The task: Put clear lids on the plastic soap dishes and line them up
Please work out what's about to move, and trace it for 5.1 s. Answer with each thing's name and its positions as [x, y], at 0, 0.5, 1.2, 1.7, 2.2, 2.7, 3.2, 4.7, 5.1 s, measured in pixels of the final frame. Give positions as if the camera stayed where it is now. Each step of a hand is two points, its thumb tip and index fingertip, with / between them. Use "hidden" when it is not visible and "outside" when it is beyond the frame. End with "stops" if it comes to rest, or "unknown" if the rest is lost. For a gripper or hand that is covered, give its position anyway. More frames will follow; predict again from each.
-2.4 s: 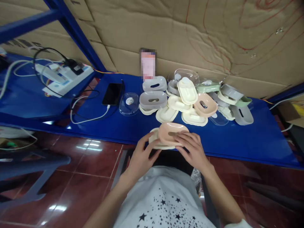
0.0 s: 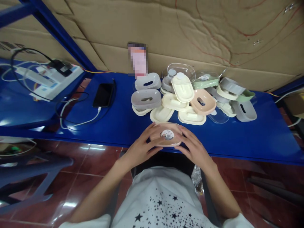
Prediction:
pink soap dish: [167, 136] [119, 131] [123, 86] [123, 82] stops
clear lid with sticker: [167, 134] [118, 129] [122, 82] [122, 78] stops
gray soap dish: [146, 99] [146, 99] [146, 99] [146, 100] [158, 121] [179, 128] [175, 126] [174, 142] [171, 142]
cream soap dish base: [142, 111] [142, 111] [142, 111] [143, 111] [143, 115] [151, 135] [159, 138] [174, 142] [171, 142]
left hand: [159, 146]/[165, 139] [123, 139]/[117, 131] [127, 93]/[124, 82] [144, 112]/[143, 106] [149, 134]/[156, 131] [148, 151]/[150, 138] [153, 150]/[154, 138] [164, 154]/[169, 140] [161, 156]/[164, 141]
right hand: [177, 147]/[174, 133] [176, 146]/[174, 130] [176, 144]/[172, 134] [176, 143]/[173, 135] [171, 143]/[169, 129] [187, 143]/[183, 134] [184, 139]/[179, 131] [188, 153]/[177, 148] [180, 155]/[173, 149]

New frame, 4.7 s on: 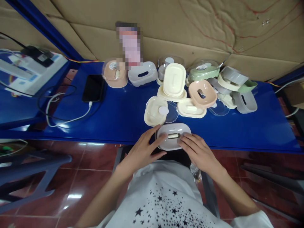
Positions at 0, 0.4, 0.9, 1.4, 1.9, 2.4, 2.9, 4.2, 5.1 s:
gray soap dish: [173, 136] [170, 137] [134, 137] [113, 99] stops
cream soap dish base: [173, 136] [171, 137] [137, 136] [115, 99] hidden hidden hidden hidden hidden
cream soap dish base: [156, 111] [156, 111] [156, 111] [156, 111] [150, 125] [147, 124] [149, 128] [154, 136] [155, 133]
clear lid with sticker: [168, 112] [168, 112] [166, 112] [167, 117] [190, 130] [197, 126] [195, 130] stops
pink soap dish: [202, 94] [202, 94] [202, 94] [202, 94] [202, 94] [202, 94] [204, 95] [156, 135] [158, 133]
left hand: [163, 149]/[168, 135] [160, 151]/[163, 136] [127, 151]/[124, 140] [120, 111]/[108, 104] [152, 135]/[145, 129] [148, 135]/[147, 123] [147, 140]/[145, 123] [148, 149]/[150, 144] [150, 146]/[152, 144]
right hand: [188, 147]/[177, 143] [180, 149]/[173, 144] [172, 132]/[166, 122] [178, 134]/[171, 132] [202, 145]/[200, 141] [211, 128]/[213, 119] [206, 109]/[204, 100] [170, 147]/[162, 143] [173, 145]/[162, 141]

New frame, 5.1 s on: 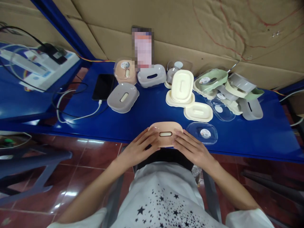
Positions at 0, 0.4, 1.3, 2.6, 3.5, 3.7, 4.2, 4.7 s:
clear lid with sticker: [202, 133] [204, 132] [170, 133] [171, 130] [135, 130] [109, 122] [102, 120] [102, 120]
pink soap dish: [165, 134] [165, 133] [169, 135] [169, 132] [136, 132] [112, 124] [105, 122] [105, 122]
cream soap dish base: [182, 85] [182, 85] [182, 85] [182, 85] [182, 85] [182, 85] [182, 85] [172, 107]
cream soap dish base: [198, 112] [198, 112] [198, 112] [198, 112] [198, 112] [198, 112] [194, 120] [205, 124]
left hand: [156, 147]/[159, 145] [154, 146]/[160, 143] [160, 146]/[165, 136] [160, 144]/[163, 130] [128, 145]/[123, 132] [107, 137]/[93, 121] [155, 136]/[162, 124] [164, 122]/[165, 116]
right hand: [180, 147]/[170, 143] [188, 147]/[184, 133] [174, 147]/[170, 132] [177, 144]/[170, 133] [181, 142]/[178, 125] [180, 139]/[176, 125] [198, 134]/[193, 126] [208, 137]/[203, 130]

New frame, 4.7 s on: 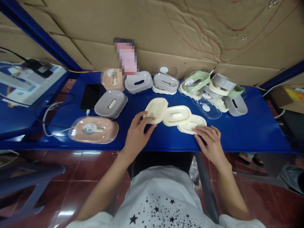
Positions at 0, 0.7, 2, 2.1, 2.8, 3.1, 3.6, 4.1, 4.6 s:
cream soap dish base: [156, 111] [139, 116] [141, 123] [138, 123] [149, 137] [150, 134] [150, 134] [151, 128] hidden
gray soap dish: [166, 82] [166, 82] [163, 134] [171, 130] [151, 137] [152, 135] [153, 134] [154, 129] [150, 134]
clear lid with sticker: [191, 82] [191, 82] [191, 82] [191, 82] [191, 82] [191, 82] [188, 85] [181, 97] [152, 132]
left hand: [153, 126]/[153, 120] [141, 127]/[141, 123] [132, 135]/[135, 132] [129, 137]/[131, 134] [140, 151]/[144, 140] [142, 149]/[144, 139] [144, 146]/[145, 138] [147, 141]/[145, 129] [148, 147]/[139, 126]
right hand: [197, 137]/[192, 131] [202, 93]/[199, 80] [172, 146]/[165, 142] [177, 144]/[172, 139] [162, 149]/[154, 147] [162, 148]/[153, 144] [188, 94]/[185, 81] [179, 103]/[178, 90] [156, 145]/[150, 131]

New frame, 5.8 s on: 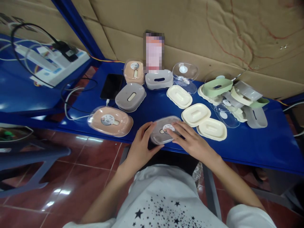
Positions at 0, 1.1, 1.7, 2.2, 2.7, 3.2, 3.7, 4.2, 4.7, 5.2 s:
gray soap dish: [131, 97] [131, 97] [136, 95] [139, 98] [138, 91] [170, 140] [166, 131] [166, 131] [163, 130] [163, 129]
gray soap dish: [165, 131] [166, 129] [170, 126] [165, 117] [164, 114] [152, 98] stops
clear lid with sticker: [167, 129] [167, 128] [171, 124] [166, 115] [164, 112] [152, 94] stops
clear lid with sticker: [185, 84] [185, 84] [185, 84] [185, 84] [185, 84] [185, 82] [173, 122] [165, 127] [163, 127] [163, 126]
left hand: [161, 143]/[156, 124] [162, 142]/[156, 122] [141, 107]/[132, 95] [142, 110]/[137, 99] [142, 103]/[135, 97] [164, 153]/[167, 142] [159, 142]/[155, 116] [160, 143]/[158, 117] [160, 142]/[162, 123] [161, 143]/[156, 116]
right hand: [176, 140]/[166, 130] [179, 137]/[168, 131] [176, 137]/[172, 126] [173, 127]/[167, 117] [171, 125]/[165, 113] [182, 88]/[186, 80] [182, 139]/[180, 123] [174, 143]/[166, 131] [173, 141]/[166, 128] [174, 140]/[166, 129]

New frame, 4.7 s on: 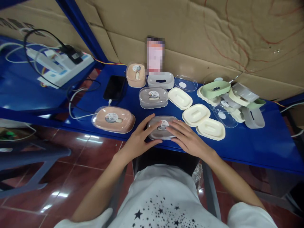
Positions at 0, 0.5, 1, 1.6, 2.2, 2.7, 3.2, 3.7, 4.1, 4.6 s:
gray soap dish: [163, 129] [163, 128] [165, 127] [165, 127] [163, 124] [162, 122] [159, 119] [149, 110] stops
cream soap dish base: [196, 115] [196, 115] [196, 115] [196, 115] [196, 115] [196, 115] [196, 115] [196, 115] [196, 115] [188, 123]
clear lid with sticker: [163, 125] [163, 125] [164, 124] [164, 124] [163, 121] [161, 119] [159, 117] [148, 106] stops
light gray soap dish: [161, 80] [161, 80] [161, 80] [161, 80] [161, 80] [161, 80] [161, 80] [165, 82] [182, 92] [209, 120]
left hand: [160, 141]/[162, 122] [161, 141]/[156, 115] [161, 140]/[158, 114] [164, 142]/[155, 111] [158, 135]/[160, 119] [158, 134]/[157, 119] [158, 131]/[158, 127] [149, 122]/[155, 115] [161, 134]/[166, 129] [186, 137]/[183, 131]
right hand: [172, 140]/[166, 127] [174, 139]/[166, 128] [172, 138]/[165, 124] [172, 139]/[164, 125] [174, 133]/[165, 121] [172, 130]/[163, 119] [157, 91]/[154, 94] [175, 88]/[170, 86] [190, 102]/[186, 98] [220, 136]/[219, 128]

